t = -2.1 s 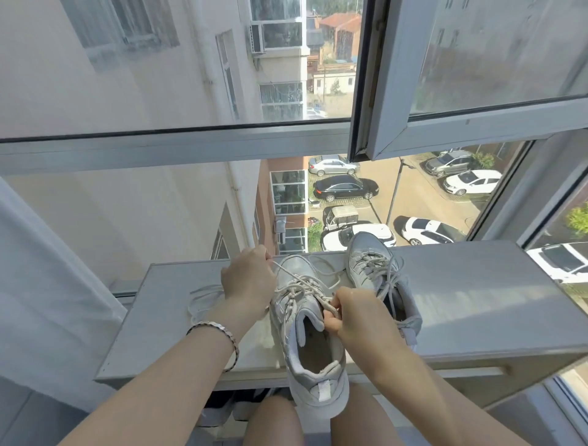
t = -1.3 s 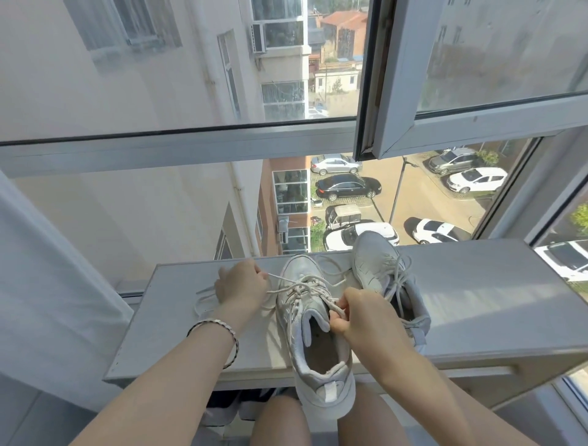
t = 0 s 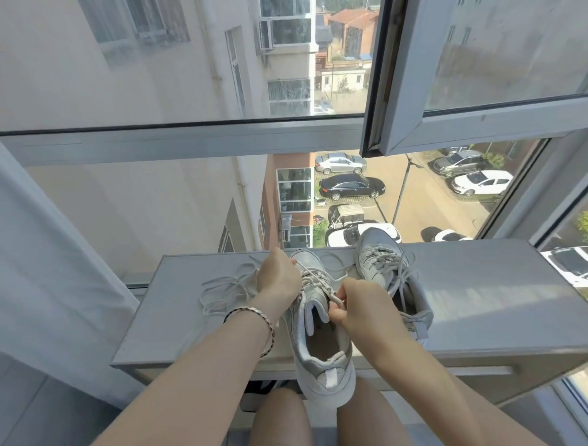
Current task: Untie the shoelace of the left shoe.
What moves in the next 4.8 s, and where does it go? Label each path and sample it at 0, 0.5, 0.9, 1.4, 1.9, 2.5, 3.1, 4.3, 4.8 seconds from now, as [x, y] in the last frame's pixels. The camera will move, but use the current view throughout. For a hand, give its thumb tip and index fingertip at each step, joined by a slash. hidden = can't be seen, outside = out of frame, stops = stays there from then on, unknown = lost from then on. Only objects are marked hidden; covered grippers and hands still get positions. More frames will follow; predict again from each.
white shoelace: [312, 279] [325, 288] [334, 293] [320, 283] [316, 282] [315, 282] [318, 285] [304, 283] [295, 284]
left hand: [291, 259]/[286, 264] [323, 281]/[328, 287] [320, 273]/[325, 279] [323, 281]/[331, 270] [325, 311]/[328, 298] [332, 317]/[328, 299] [322, 319]/[321, 304] [296, 292]/[303, 285] [288, 290]/[301, 288]
right hand: [332, 293]/[341, 297] [334, 297]/[342, 299] [339, 294]/[347, 301] [321, 290]/[324, 296] [325, 296]/[324, 294] [316, 285]/[324, 299] [324, 287]/[326, 296] [312, 286]/[305, 278] [296, 288]/[298, 290]

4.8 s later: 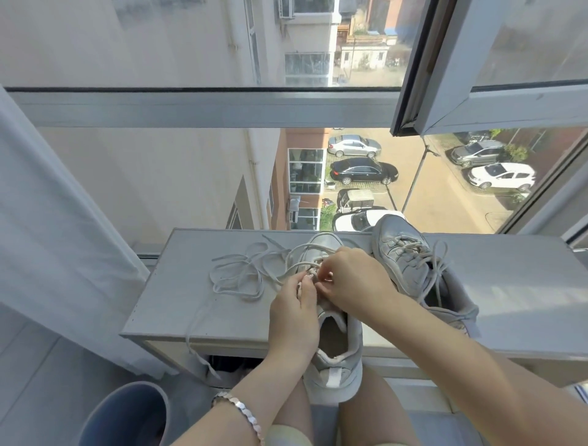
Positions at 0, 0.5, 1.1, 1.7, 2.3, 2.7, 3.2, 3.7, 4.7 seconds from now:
white sneaker: [331, 319] [333, 317] [338, 316] [349, 317] stops
white shoelace: [311, 267] [344, 257] [361, 258] [346, 264] [339, 255] [332, 263] [337, 253] [340, 265] [341, 265]
left hand: [304, 273]/[317, 271] [314, 272]/[312, 259] [319, 273]/[318, 261] [336, 277]/[341, 296] [340, 274]/[343, 297] [337, 275]/[341, 297] [337, 277]/[343, 289] [331, 270]/[341, 295] [327, 270]/[337, 294]
right hand: [312, 271]/[313, 274] [333, 224]/[336, 244] [387, 221]/[421, 234] [342, 271]/[349, 270] [323, 210]/[326, 223] [337, 264]/[342, 265] [321, 226]/[325, 237] [351, 274]/[347, 275] [354, 276]/[356, 272]

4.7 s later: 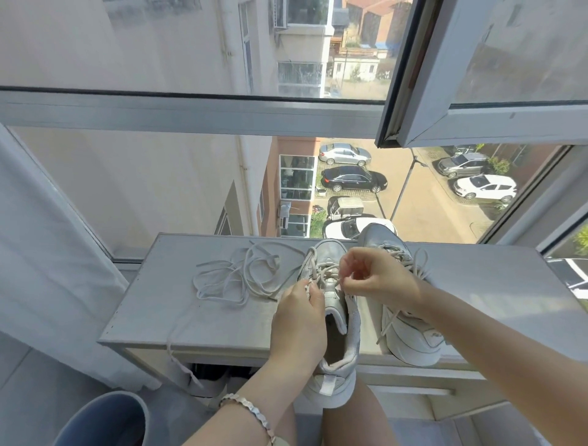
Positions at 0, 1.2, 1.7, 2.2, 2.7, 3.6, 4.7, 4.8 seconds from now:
white shoelace: [325, 272] [326, 276] [330, 280] [344, 274] [331, 274] [323, 270] [323, 270] [312, 275]
right hand: [338, 283]/[339, 279] [323, 283]/[328, 271] [341, 280]/[338, 272] [381, 249]/[400, 272] [333, 256]/[327, 254] [340, 253]/[326, 237] [347, 245]/[318, 240] [322, 261]/[305, 259]

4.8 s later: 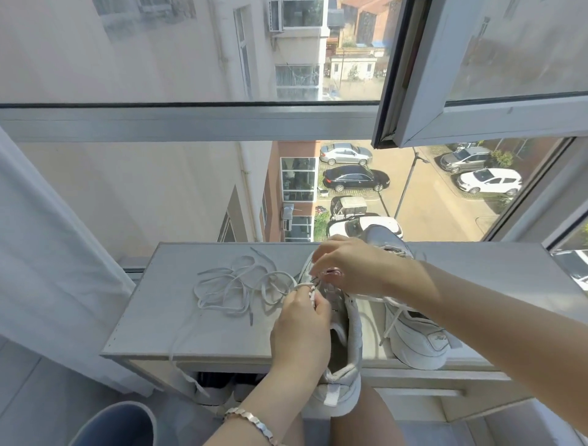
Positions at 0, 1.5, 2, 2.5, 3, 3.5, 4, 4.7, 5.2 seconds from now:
white shoelace: [312, 280] [336, 272] [316, 281] [312, 273] [315, 277] [319, 278] [322, 271] [351, 282] [329, 272]
left hand: [314, 286]/[318, 299] [317, 289]/[318, 296] [316, 288]/[319, 298] [315, 288]/[319, 305] [322, 290]/[325, 272] [326, 304]/[324, 287] [328, 304]/[321, 289] [326, 281]/[347, 271] [292, 247]/[298, 253]
right hand: [322, 266]/[305, 265] [377, 234]/[361, 238] [327, 256]/[317, 260] [329, 257]/[309, 254] [315, 262]/[315, 265] [321, 266]/[318, 265] [333, 249]/[329, 259] [342, 302]/[347, 285] [351, 305]/[352, 314]

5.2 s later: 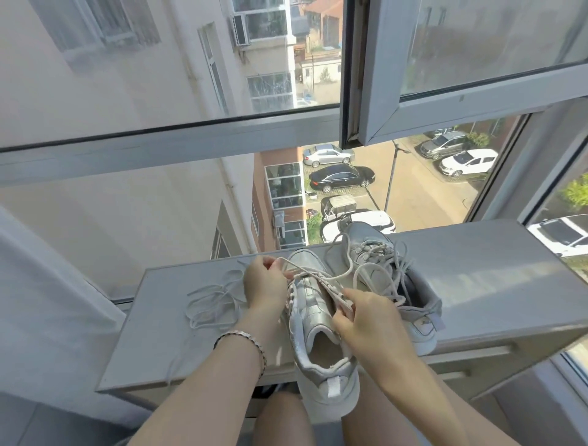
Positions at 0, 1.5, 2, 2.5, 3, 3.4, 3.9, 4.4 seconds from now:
white shoelace: [315, 275] [329, 283] [298, 273] [312, 282] [297, 276] [313, 279] [322, 279] [323, 275]
left hand: [275, 256]/[282, 261] [317, 288]/[313, 283] [252, 254]/[252, 262] [316, 289]/[320, 284] [271, 254]/[267, 267] [299, 265]/[304, 258] [316, 282]/[312, 283] [311, 256]/[317, 256]
right hand: [338, 305]/[340, 313] [331, 302]/[334, 297] [332, 305]/[338, 299] [330, 303]/[339, 299] [331, 305]/[338, 299] [327, 303]/[337, 298] [329, 303]/[339, 296] [332, 303]/[342, 297]

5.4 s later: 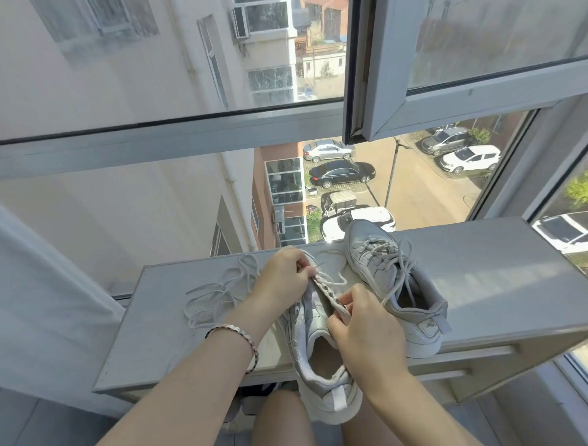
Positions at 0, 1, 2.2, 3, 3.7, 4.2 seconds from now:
white shoelace: [320, 274] [284, 272] [300, 264] [314, 266] [328, 260] [306, 272]
left hand: [312, 261]/[309, 267] [296, 299]/[298, 275] [301, 302]/[301, 271] [306, 304]/[307, 274] [310, 299]/[308, 271] [308, 304]/[308, 271]
right hand: [332, 303]/[341, 294] [287, 274]/[282, 273] [317, 251]/[310, 257] [321, 244]/[292, 241] [362, 223]/[357, 234] [302, 261]/[301, 262]

